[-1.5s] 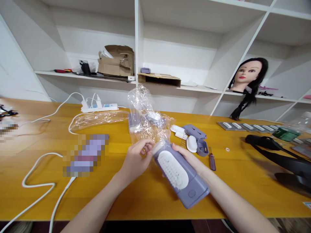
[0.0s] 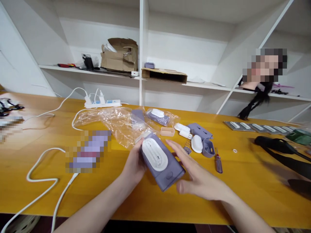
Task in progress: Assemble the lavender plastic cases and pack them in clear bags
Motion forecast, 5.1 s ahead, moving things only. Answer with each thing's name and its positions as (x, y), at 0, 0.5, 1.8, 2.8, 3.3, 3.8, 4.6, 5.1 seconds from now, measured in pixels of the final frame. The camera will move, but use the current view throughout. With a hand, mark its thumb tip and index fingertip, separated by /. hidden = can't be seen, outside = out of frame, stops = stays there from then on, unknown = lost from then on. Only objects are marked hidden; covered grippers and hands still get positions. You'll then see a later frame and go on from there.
lavender case with white brush: (161, 161) (165, 147) (127, 126) (129, 128) (130, 128) stops
clear plastic bag: (127, 128) (161, 145) (127, 129) (129, 131) (129, 132) (130, 132) (129, 138) (129, 138)
open lavender case shell: (200, 131) (200, 131) (200, 131) (200, 131) (200, 131) (200, 131) (197, 130) (214, 119)
left hand: (147, 138)/(151, 139) (165, 151)/(173, 156) (128, 133)/(126, 132) (129, 134)/(129, 134) unknown
right hand: (170, 182)/(167, 141) (169, 166)/(169, 133) (168, 162)/(162, 143) (167, 162)/(161, 148) (166, 163)/(160, 150) (214, 132)/(205, 133) (199, 133)/(203, 131) (220, 121)/(227, 117)

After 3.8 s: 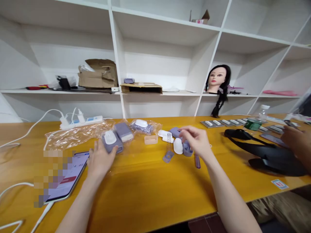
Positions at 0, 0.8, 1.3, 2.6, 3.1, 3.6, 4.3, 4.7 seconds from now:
clear plastic bag: (110, 146) (108, 153) stops
open lavender case shell: (177, 132) (177, 133) (187, 120) (144, 173) (145, 174) (145, 164) (146, 173) (146, 174)
metal spring with lavender plate: (169, 153) (169, 153) (169, 153) (169, 153) (158, 154) (166, 142) (185, 133) (188, 139)
left hand: (117, 144)/(104, 139) (156, 177)/(163, 175) (153, 173)/(160, 170) (139, 186)/(149, 160) (140, 187)/(149, 160) (143, 175)/(147, 149) (141, 185)/(150, 157) (141, 187)/(151, 160)
right hand: (182, 132)/(177, 134) (178, 135)/(182, 132) (190, 122)/(195, 117) (179, 151)/(175, 147) (162, 163)/(162, 161) (162, 150)/(159, 142) (183, 136)/(182, 133) (191, 146)/(185, 143)

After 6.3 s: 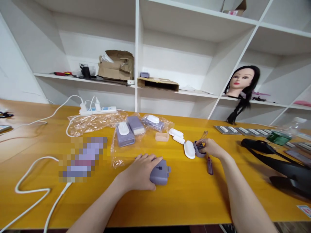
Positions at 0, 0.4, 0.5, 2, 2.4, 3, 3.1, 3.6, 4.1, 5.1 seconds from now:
lavender case with white brush: (125, 135) (125, 135) (125, 135) (125, 135) (125, 135) (118, 134) (119, 132) (122, 132) stops
clear plastic bag: (121, 144) (121, 144) (121, 144) (121, 144) (121, 144) (114, 141) (116, 140) stops
lavender case with clear cap: (136, 125) (136, 125) (136, 125) (134, 123) (141, 117) (149, 120) (152, 122) (148, 132) (143, 137) (150, 138)
clear plastic bag: (135, 122) (135, 122) (135, 122) (133, 121) (143, 120) (154, 126) (157, 128) (160, 145) (157, 160) (162, 150)
left hand: (154, 189)/(164, 160) (161, 189)/(165, 160) (161, 189)/(166, 160) (164, 185)/(168, 162) (165, 184)/(166, 162) (139, 143)/(130, 135) (140, 142)/(132, 136) (143, 132)/(136, 123) (138, 134)/(137, 130) (146, 134)/(134, 126)
right hand: (202, 151)/(195, 146) (203, 150)/(196, 144) (203, 150)/(196, 144) (136, 130)/(138, 125) (142, 116)/(142, 115) (162, 121)/(158, 122) (166, 125)/(162, 125) (168, 136)/(157, 137) (207, 172)/(200, 173) (162, 148)/(162, 151)

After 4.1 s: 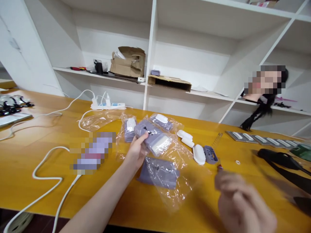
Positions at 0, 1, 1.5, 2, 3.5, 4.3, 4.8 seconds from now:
lavender case with clear cap: (153, 137) (163, 140) (186, 157) (224, 178) (157, 144) (162, 154) (166, 158)
clear plastic bag: (165, 162) (177, 154) (155, 137) (156, 142) hidden hidden hidden
white oval brush: (199, 154) (199, 154) (199, 154) hidden hidden (171, 154) (174, 153)
left hand: (148, 133)/(147, 129) (157, 134)/(144, 125) (153, 128)/(143, 115) (151, 125)/(150, 116) (142, 132)/(155, 131) (152, 139)/(169, 141) (157, 144)/(168, 145)
right hand: (227, 185)/(219, 186) (173, 152)/(173, 154) (202, 167)/(203, 174) (246, 189)/(250, 201) (194, 157)/(200, 156) (172, 145)/(171, 134) (173, 150)/(173, 137)

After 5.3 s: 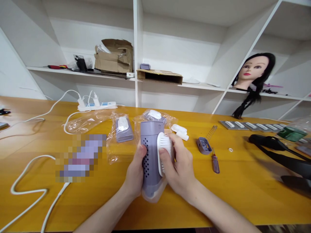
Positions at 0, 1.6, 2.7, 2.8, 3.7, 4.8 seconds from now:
lavender case with clear cap: (154, 159) hidden (179, 166) (177, 164) (163, 146) (144, 128)
clear plastic bag: hidden (145, 136) (144, 138) (145, 137) (155, 147) (151, 135)
white oval brush: (165, 153) hidden (176, 157) (174, 155) (167, 138) (144, 122)
left hand: (145, 142)/(157, 144) (156, 156)/(157, 142) (157, 146)/(160, 136) (160, 148)/(161, 137) (146, 137)/(134, 121) (150, 137)/(151, 136)

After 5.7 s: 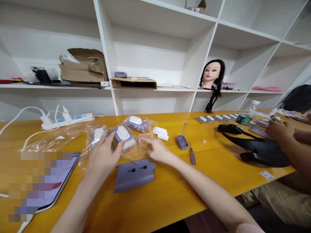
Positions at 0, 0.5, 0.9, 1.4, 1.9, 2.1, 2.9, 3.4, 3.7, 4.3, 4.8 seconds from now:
open lavender case shell: (135, 175) (135, 175) (137, 171) (149, 173) (142, 172) (140, 170) (136, 163) (139, 163) (141, 164) (140, 166) (140, 170)
metal spring with lavender plate: (184, 136) (184, 136) (183, 132) (173, 151) (161, 157) (158, 157) (161, 149) (152, 156) hidden hidden hidden
lavender end cap: (182, 142) (181, 140) (180, 139) (165, 148) (162, 153) (163, 153) (169, 146) (158, 155) (158, 157) (159, 161) (158, 166)
clear plastic bag: (129, 142) (121, 143) stops
left hand: (122, 141)/(116, 132) (121, 143)/(117, 137) (149, 189)/(151, 160) (148, 192)/(149, 160) (142, 187)/(142, 159) (141, 185)/(141, 159) (134, 174)/(137, 147) (137, 174)/(140, 148) (138, 175)/(142, 149) (137, 177)/(144, 153) (135, 179)/(145, 157)
right hand: (150, 151)/(140, 142) (179, 141)/(187, 143) (180, 138)/(184, 142) (167, 154)/(165, 143) (162, 162)/(158, 145) (164, 150)/(160, 143) (166, 144)/(167, 136) (158, 153)/(155, 142) (158, 153)/(155, 143) (156, 159)/(157, 149) (152, 170)/(157, 154)

